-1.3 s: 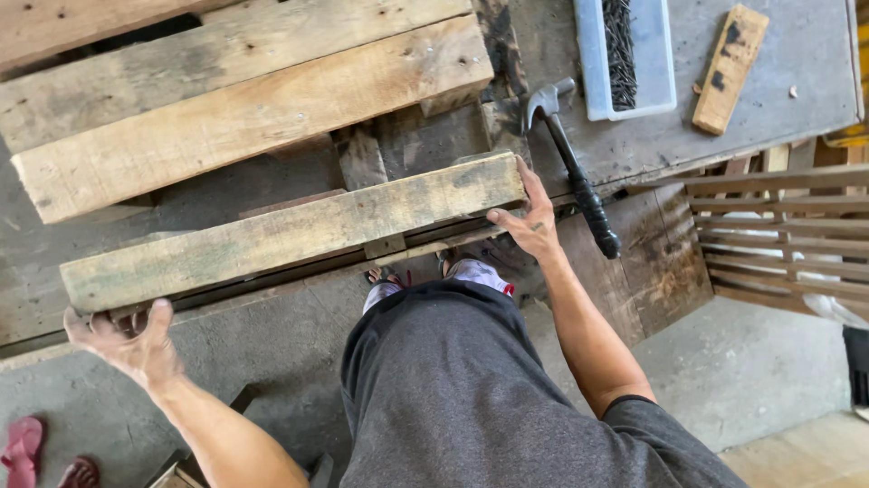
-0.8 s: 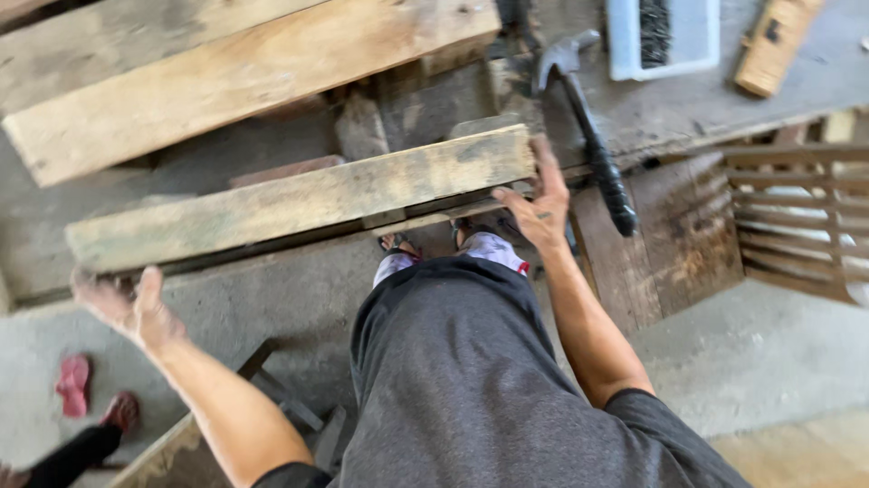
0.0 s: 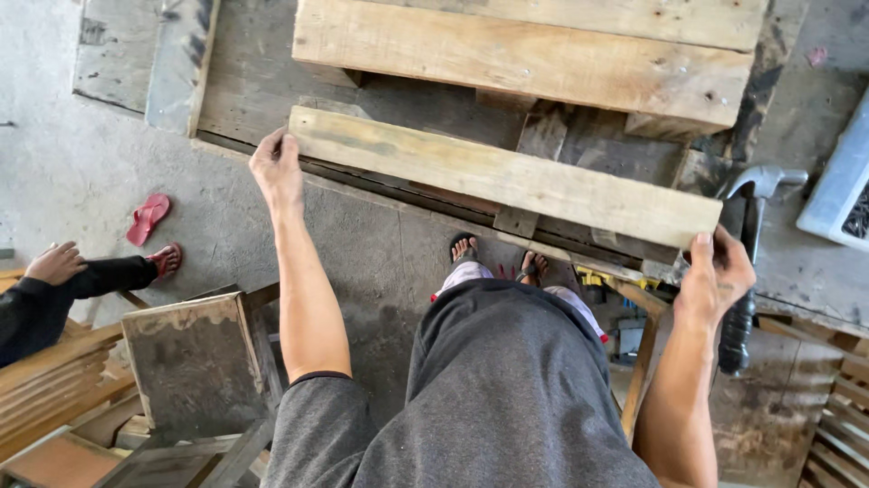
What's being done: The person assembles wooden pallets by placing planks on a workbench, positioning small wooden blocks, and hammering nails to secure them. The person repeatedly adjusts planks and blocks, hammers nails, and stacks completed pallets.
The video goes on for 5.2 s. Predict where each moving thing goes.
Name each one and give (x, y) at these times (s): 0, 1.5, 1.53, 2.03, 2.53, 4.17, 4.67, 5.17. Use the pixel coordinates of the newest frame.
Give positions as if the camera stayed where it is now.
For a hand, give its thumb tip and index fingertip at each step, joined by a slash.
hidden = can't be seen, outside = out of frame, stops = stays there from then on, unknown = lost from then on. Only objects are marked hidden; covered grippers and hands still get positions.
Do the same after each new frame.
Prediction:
long narrow pale wooden plank: (502, 176) (454, 182) (454, 181) (471, 177) stops
thin dark nail: hidden hidden hidden hidden hidden hidden (750, 265) (703, 243)
left hand: (288, 136)/(287, 126) (278, 136)/(272, 126) (279, 138)/(264, 126) (621, 270)/(669, 199) (607, 260)/(655, 202) (651, 190)/(660, 156) (708, 283)/(740, 264) (679, 244)/(679, 237)
right hand: (705, 233)/(712, 224) (654, 264)/(698, 244) (654, 263)/(698, 244) (645, 267)/(686, 241) (628, 265)/(652, 236) outside (725, 253)/(732, 241) (718, 280)/(756, 264)

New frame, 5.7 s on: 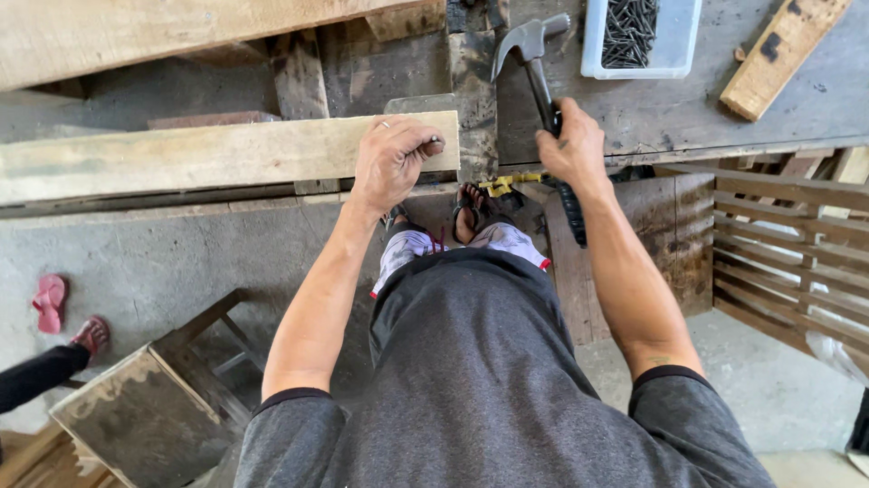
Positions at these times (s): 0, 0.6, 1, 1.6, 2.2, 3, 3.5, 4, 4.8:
claw hammer with black handle: (551, 122) (560, 228) (505, 245) (537, 248) (545, 246) (508, 234) (505, 233) (509, 230) (622, 353)
left hand: (441, 146)/(437, 141) (442, 147)/(445, 141) (452, 149)/(453, 143) (444, 169)/(433, 101) (413, 183)/(385, 87) (429, 179)/(397, 83) (426, 182)/(396, 80) (423, 182)/(397, 82) (425, 175)/(394, 74)
right hand: (541, 129)/(555, 101) (561, 239)/(559, 212) (513, 249)/(523, 217) (544, 241)/(543, 220) (541, 248)/(542, 222) (544, 222)/(557, 200) (548, 225)/(558, 217) (553, 229)/(566, 242) (679, 322)/(664, 298)

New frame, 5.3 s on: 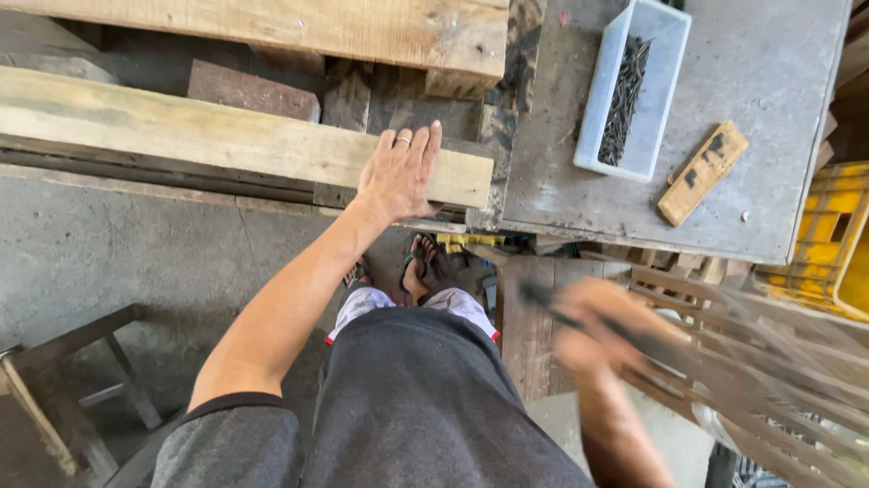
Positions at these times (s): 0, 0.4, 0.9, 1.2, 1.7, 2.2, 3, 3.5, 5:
long narrow pale wooden plank: (244, 141) (241, 140) (272, 131) (278, 121) (277, 119) (261, 130) (261, 130) (261, 130) (255, 135)
claw hammer with black handle: (645, 346) (590, 273) (554, 202) (560, 203) (560, 203) (560, 203) (569, 139) (458, 46) (458, 46)
small wooden block: (61, 65) (61, 65) (61, 65) (61, 65) (61, 65) (61, 65) (61, 65) (61, 65) (115, 104)
thin dark nail: hidden hidden hidden hidden hidden (492, 252) (289, 276) hidden hidden
left hand: (434, 214)/(434, 120) (433, 210)/(434, 119) (430, 197)/(434, 107) (423, 187)/(427, 98) (423, 187)/(418, 104) (489, 265)/(494, 249) (291, 270)/(295, 263) (65, 191)/(58, 170) (121, 162)/(87, 60)
right hand: (600, 305)/(594, 291) (569, 294)/(570, 276) (544, 194)/(553, 192) (592, 100)/(597, 88) (586, 84)/(595, 81) (500, 254)/(500, 250) (561, 148)/(570, 136) (328, 110)/(339, 53) (238, 181)/(224, 97)

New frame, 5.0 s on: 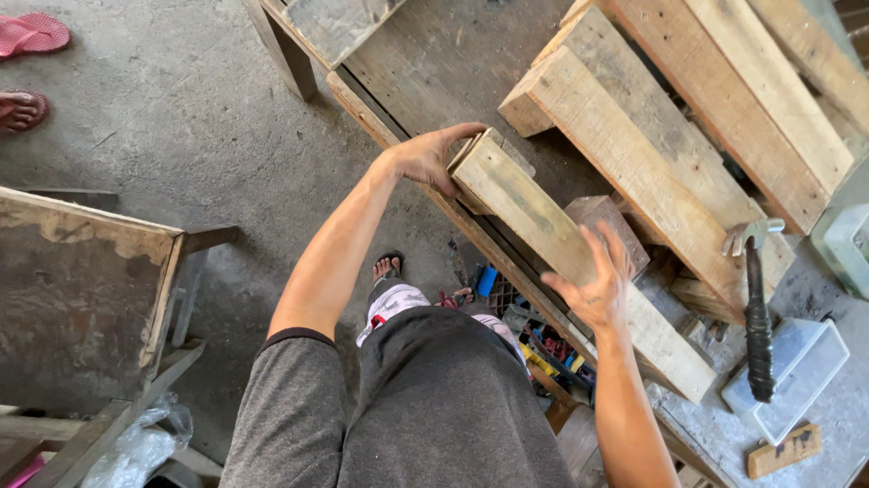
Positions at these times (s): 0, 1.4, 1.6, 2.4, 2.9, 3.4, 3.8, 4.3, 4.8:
long narrow pale wooden plank: (577, 260) (518, 188) (518, 189) (586, 268) (579, 258) (578, 262) (570, 264) (529, 262) (568, 272)
small wooden block: (496, 172) (466, 185) (466, 186) (469, 186) (467, 189) (470, 185) (500, 155) stops
left hand: (453, 200)/(488, 126) (450, 172)/(458, 144) (446, 171)/(459, 144) (459, 182)/(460, 157) (458, 187)/(460, 164) (451, 190)/(454, 162) (448, 179)/(432, 164) (414, 168)/(407, 164) (445, 170)/(420, 152)
right hand: (538, 278)/(579, 226) (493, 206)/(502, 159) (492, 204)/(502, 159) (496, 212)/(513, 171) (498, 219)/(515, 178) (493, 222)/(511, 183) (504, 270)/(534, 224) (625, 415)/(657, 372) (623, 280)/(692, 244)

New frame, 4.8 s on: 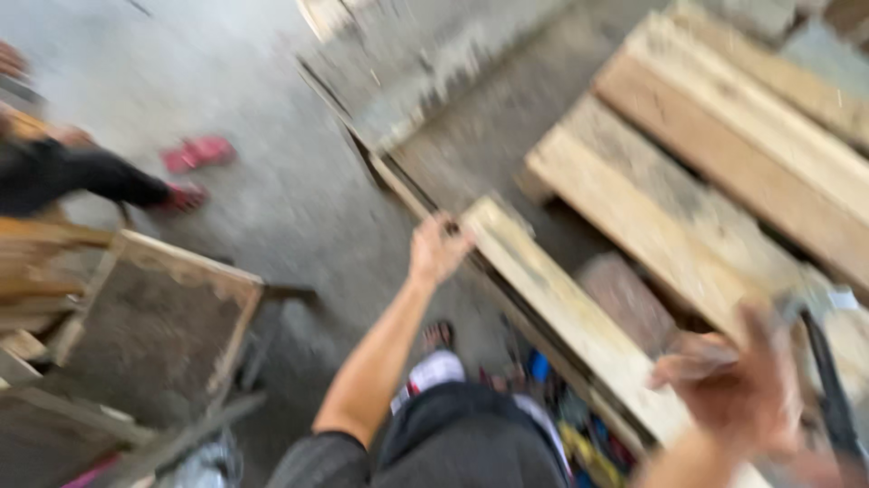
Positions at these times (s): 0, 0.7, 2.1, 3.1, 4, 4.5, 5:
long narrow pale wooden plank: (597, 339) (592, 330) (583, 315) (590, 320) (588, 318) (594, 327) (608, 342)
small wooden block: (508, 213) (491, 232) (483, 234) (489, 228) (489, 226) (504, 214) (504, 214)
left hand: (475, 236)/(455, 221) (481, 251)/(468, 219) (493, 276)/(469, 233) (487, 258)/(490, 239) (482, 258)/(486, 239) (437, 249)/(437, 247) (468, 227)/(467, 216)
right hand: (659, 349)/(737, 311) (512, 281)/(528, 222) (516, 280)/(538, 232) (521, 288)/(543, 236) (515, 286)/(541, 236) (513, 287)/(538, 238) (494, 278)/(519, 228)

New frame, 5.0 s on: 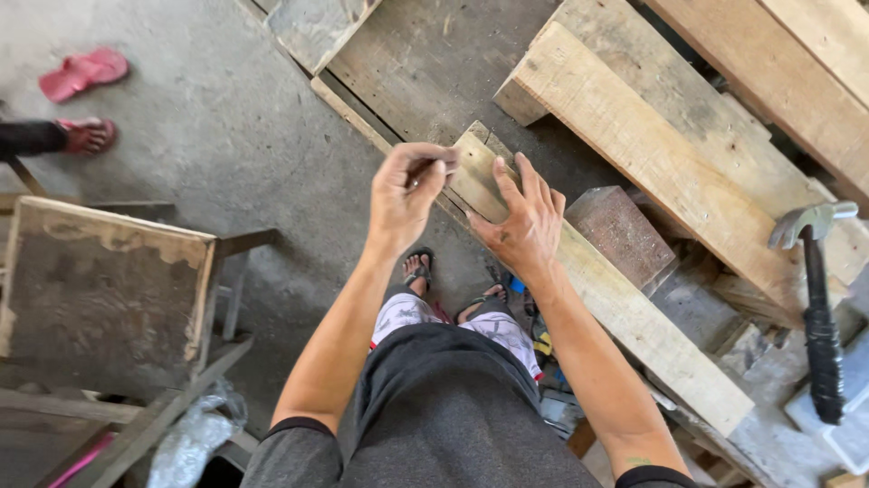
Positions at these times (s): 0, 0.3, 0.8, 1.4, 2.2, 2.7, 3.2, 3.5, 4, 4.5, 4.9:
long narrow pale wooden plank: (597, 278) (591, 289) (590, 289) (588, 294) (592, 280) stops
claw hammer with black handle: (819, 309) (819, 309) (819, 309) (819, 309) (777, 275) (765, 362) (554, 270) (553, 269) (562, 310) (563, 308) (655, 348)
small wooden block: (485, 141) (485, 141) (485, 141) (485, 141) (485, 141) (485, 141) (485, 141) (485, 141) (485, 141) (483, 170) (488, 166)
thin dark nail: (445, 165) (460, 170) (483, 176) (472, 172) (460, 162) (482, 170) (505, 180) stops
left hand: (438, 167)/(436, 154) (469, 174)/(475, 158) (486, 174)/(485, 163) (473, 167)/(473, 163) (465, 152)/(457, 144) (487, 163)/(480, 159) (501, 180)/(502, 175) (504, 178)/(505, 174) (464, 132)/(466, 107) (513, 150)/(514, 123) (506, 151)/(501, 127)
right hand: (473, 221)/(499, 161) (467, 221)/(492, 160) (470, 218)/(502, 157) (472, 216)/(535, 141) (756, 293)/(779, 298) (697, 369)/(703, 349) (555, 288)/(569, 253) (551, 286)/(566, 254) (553, 295)/(573, 272) (555, 302)/(571, 277) (619, 361)/(631, 322)

